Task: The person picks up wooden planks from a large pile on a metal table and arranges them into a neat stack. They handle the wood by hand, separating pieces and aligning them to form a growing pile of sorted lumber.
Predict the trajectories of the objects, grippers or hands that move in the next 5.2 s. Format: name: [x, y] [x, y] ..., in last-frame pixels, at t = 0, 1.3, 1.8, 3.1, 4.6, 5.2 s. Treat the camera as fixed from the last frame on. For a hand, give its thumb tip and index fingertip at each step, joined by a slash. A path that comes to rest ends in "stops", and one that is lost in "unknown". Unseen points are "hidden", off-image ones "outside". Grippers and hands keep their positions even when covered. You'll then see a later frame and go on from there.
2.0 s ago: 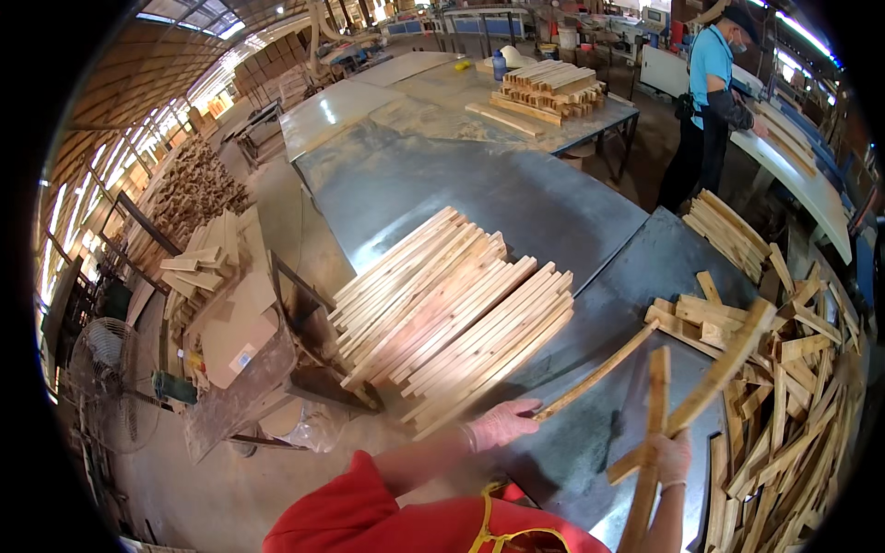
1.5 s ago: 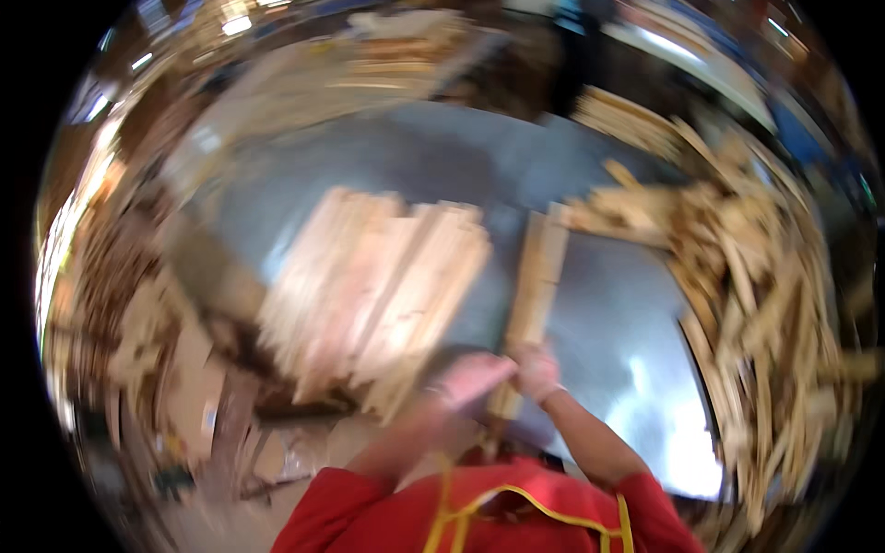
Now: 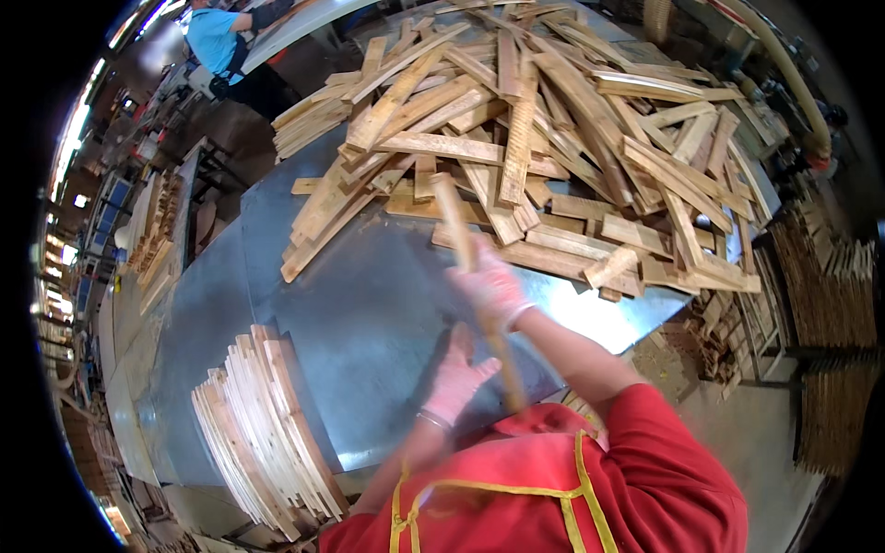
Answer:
wooden plank: [474, 288] [538, 286] [438, 340] [311, 434] hidden hidden
wooden plank: hidden [721, 214] [576, 294] [300, 449] stops
wooden plank: hidden [662, 285] [577, 304] [447, 306] [393, 371] [328, 418]
wooden plank: hidden hidden hidden [502, 258] [481, 265] [428, 345]
left hand: [490, 363]/[460, 330] [639, 281]/[632, 239] [489, 359]/[481, 321] [352, 448]/[323, 440] [427, 383]/[388, 368] [353, 441]/[323, 426]
right hand: [452, 276]/[469, 247] [670, 288]/[661, 287] [528, 334]/[519, 334] [531, 321]/[515, 278] [511, 262]/[492, 241] [442, 343]/[437, 325]

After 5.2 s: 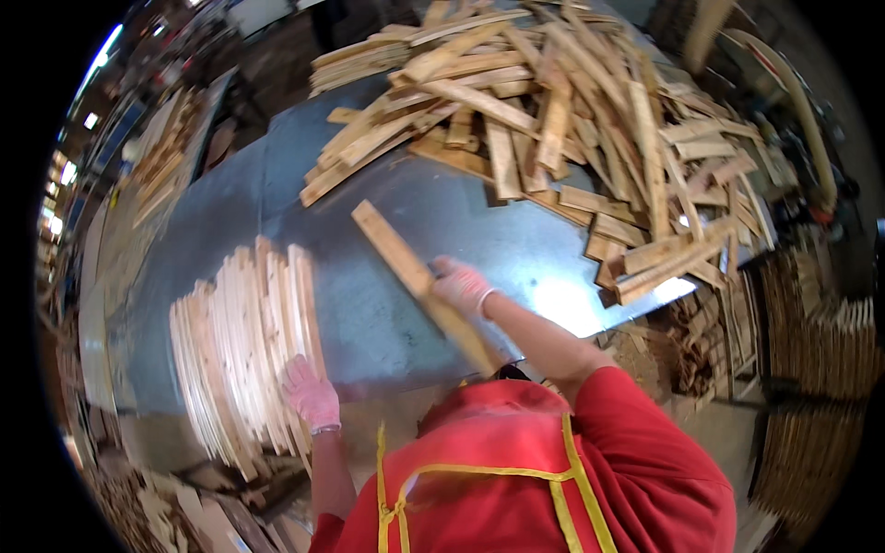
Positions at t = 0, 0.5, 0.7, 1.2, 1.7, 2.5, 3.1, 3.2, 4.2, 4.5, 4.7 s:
wooden plank: [422, 286] [400, 313] [400, 294] [355, 324] [322, 359] [322, 359] hidden hidden hidden hidden hidden
wooden plank: [673, 267] [669, 271] [669, 269] [641, 289] [500, 327] [329, 355] [334, 355] [334, 355] hidden hidden hidden
long wooden plank: hidden [575, 193] [575, 193] [575, 193] [575, 193] [575, 193] [432, 307] [428, 313] [284, 356] [273, 377] [273, 377]
rough brown plank: hidden hidden hidden hidden [533, 161] [535, 151] [418, 316] [413, 323] [292, 353] [305, 279] [374, 298]
row of aligned pale planks: [246, 353] [246, 353] [246, 353] [246, 353] [246, 353] [246, 353] [246, 353] [246, 353] [246, 353] [246, 353] [261, 376]
left hand: [324, 380]/[296, 360] [424, 345]/[387, 316] [411, 331]/[382, 304] [368, 368]/[345, 348] [486, 371]/[463, 336] [367, 349]/[337, 328] [460, 407]/[440, 388] [450, 414]/[429, 394] [292, 432]/[298, 427] [330, 469]/[340, 473] [334, 458]/[348, 451]
right hand: [435, 287]/[432, 271] [661, 258]/[689, 268] [649, 242]/[684, 259] [644, 289]/[643, 286] [476, 383]/[474, 372] [548, 193]/[569, 164] [428, 356]/[433, 339] [419, 359]/[425, 343] [274, 335]/[288, 336] [328, 316]/[324, 277] [397, 318]/[384, 299]

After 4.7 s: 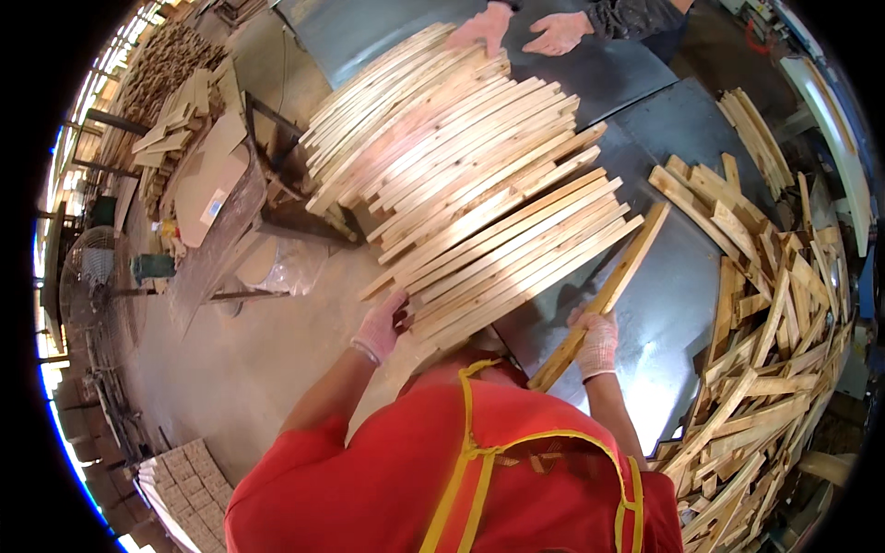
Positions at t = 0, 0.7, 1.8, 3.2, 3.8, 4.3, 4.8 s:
rough brown plank: [603, 297] [550, 245] [564, 218] [558, 272] [557, 270] hidden hidden
wooden plank: hidden hidden hidden hidden [706, 442] [702, 416] [576, 277]
row of aligned pale planks: [463, 182] [416, 164] [412, 146] [473, 163] [493, 176] [543, 229] [543, 229]
left hand: [400, 292]/[411, 297] [435, 283]/[436, 278] [483, 307]/[499, 244] [429, 238]/[444, 242] [383, 181]/[391, 148] [550, 329]/[567, 289] [530, 292]/[544, 252]
right hand: [584, 319]/[596, 296] [564, 217]/[560, 222] [520, 244]/[555, 236] [530, 279]/[550, 268] [585, 318]/[609, 314] [662, 417]/[674, 416] [719, 422]/[728, 440]

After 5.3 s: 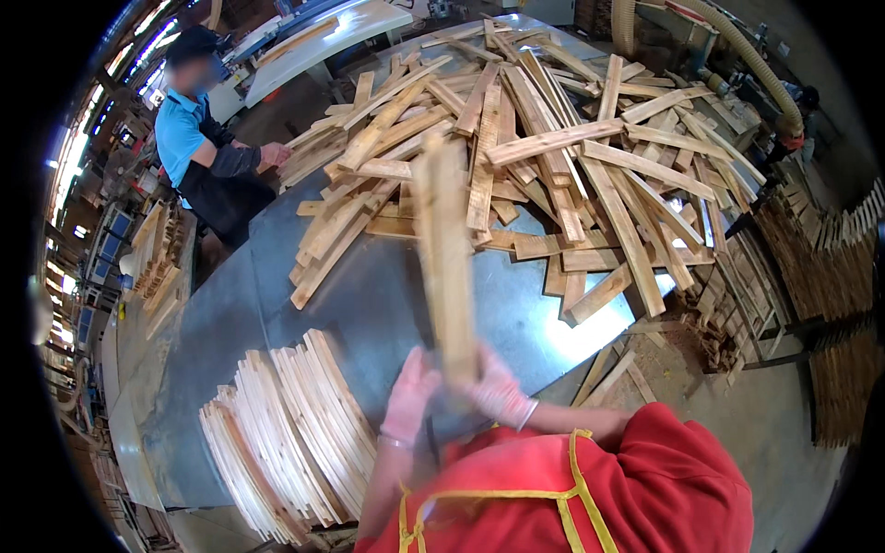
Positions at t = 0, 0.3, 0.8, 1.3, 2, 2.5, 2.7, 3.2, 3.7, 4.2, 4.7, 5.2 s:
wooden plank: [454, 263] [377, 354] [360, 397] [360, 397] hidden hidden hidden hidden hidden hidden hidden hidden
wooden plank: [436, 249] [440, 239] [440, 239] [409, 312] [364, 404] [365, 392] hidden hidden hidden hidden hidden hidden
long wooden plank: [556, 141] [556, 141] [486, 177] [403, 267] [374, 406] [376, 379] [376, 379] hidden hidden hidden hidden hidden
wooden plank: hidden hidden hidden hidden [557, 188] [507, 228] [428, 331] [394, 391] [408, 400] [408, 400] [408, 400] hidden
brown wooden plank: hidden hidden hidden hidden hidden hidden hidden [514, 173] [422, 373] stops
wooden plank: hidden hidden hidden hidden hidden hidden hidden [477, 165] [477, 165] [478, 156] [464, 221] [398, 359]
left hand: [430, 374]/[417, 355] [395, 406]/[376, 394] [449, 336]/[414, 315] [456, 381]/[439, 355] [413, 456]/[378, 446] [480, 371]/[448, 348] [469, 337]/[459, 330] [424, 448]/[394, 437] [424, 488]/[437, 478] [378, 474]/[379, 457] [311, 484]/[289, 479] [373, 477]/[346, 460]
right hand: [459, 377]/[471, 334] [493, 336]/[500, 308] [503, 189]/[489, 156] [492, 350]/[477, 327] [536, 218]/[548, 187] [516, 281]/[521, 245] [489, 212]/[497, 172] [517, 229]/[515, 202] [443, 431]/[439, 398] [469, 213]/[500, 186] [473, 288]/[477, 257] [417, 398]/[407, 383]

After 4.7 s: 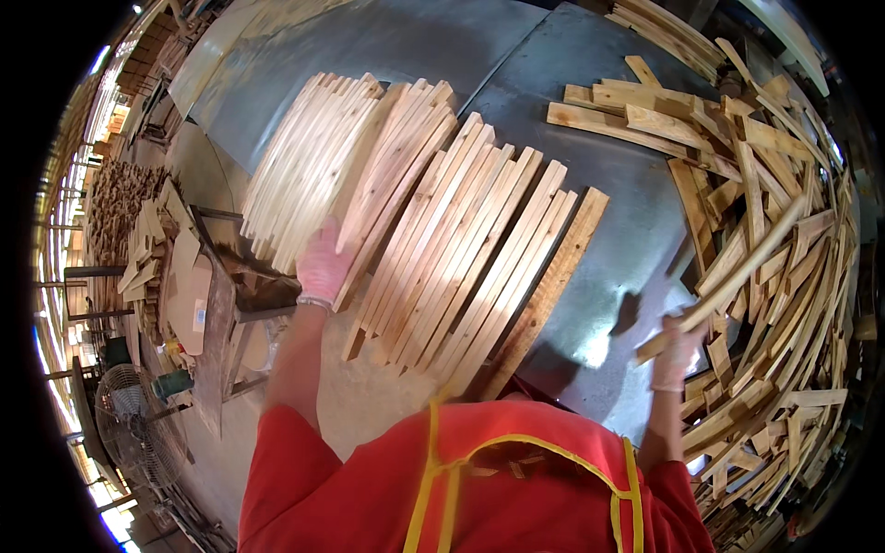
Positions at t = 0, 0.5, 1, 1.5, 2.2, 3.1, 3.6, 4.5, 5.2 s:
brown wooden plank: [548, 292] [548, 292] [551, 264] [546, 250] [546, 250] hidden hidden hidden hidden
wooden plank: [729, 281] [570, 275] [594, 281] [512, 179] [344, 173] [350, 161] hidden hidden hidden
row of aligned pale planks: [422, 228] [422, 228] [422, 228] [422, 228] [422, 228] [462, 240] [454, 248] [472, 245] [475, 237]
rough brown plank: hidden hidden hidden hidden hidden hidden hidden [518, 311] [523, 283]
left hand: [351, 250]/[334, 222] [419, 320]/[413, 276] [521, 333]/[533, 302] [508, 276]/[529, 244] [324, 238]/[315, 212] [385, 342]/[377, 329] [431, 234]/[431, 223] [424, 262]/[432, 219] [463, 270]/[438, 224]
right hand: [671, 317]/[696, 302] [540, 318]/[544, 293] [565, 330]/[590, 318] [507, 319]/[510, 308] [551, 322]/[579, 285] [522, 273]/[557, 254] [528, 258]/[556, 256] [522, 333]/[545, 291] [531, 249]/[552, 242]

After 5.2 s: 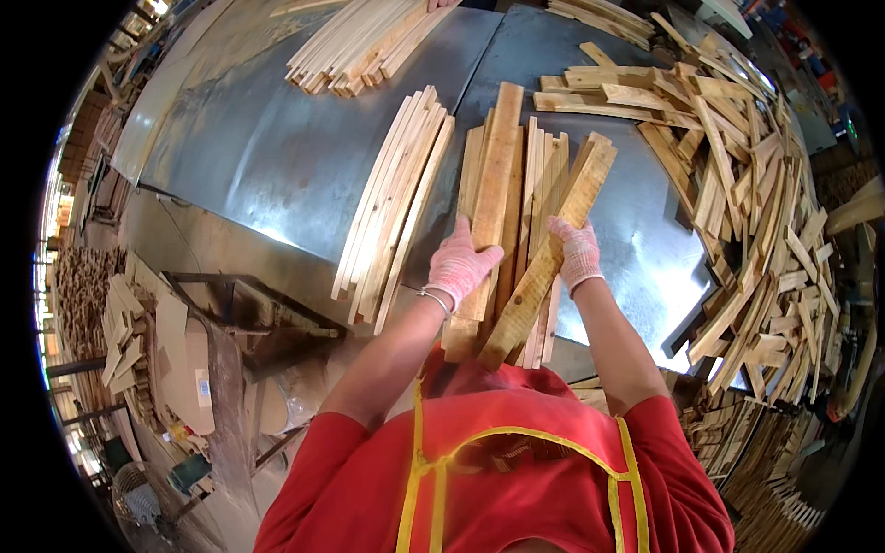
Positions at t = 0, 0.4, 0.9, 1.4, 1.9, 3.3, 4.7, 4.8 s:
row of aligned pale planks: [484, 228] [466, 228] [447, 234] [435, 226] [438, 226] [397, 203] [350, 193] [348, 194]
rough brown plank: [550, 252] [633, 259] hidden hidden hidden hidden hidden hidden
left hand: [497, 251]/[455, 218] [464, 261]/[431, 219] [416, 287]/[388, 254] [423, 219]/[394, 198] [465, 266]/[441, 243] [309, 237]/[299, 239] [304, 258]/[301, 241] [299, 254]/[296, 237]
right hand: [552, 218]/[564, 210] [626, 220]/[635, 206] [515, 267]/[531, 229] [507, 157]/[506, 126] [478, 136]/[466, 125] [454, 237]/[469, 226] [399, 242]/[417, 222] [398, 241]/[415, 223]

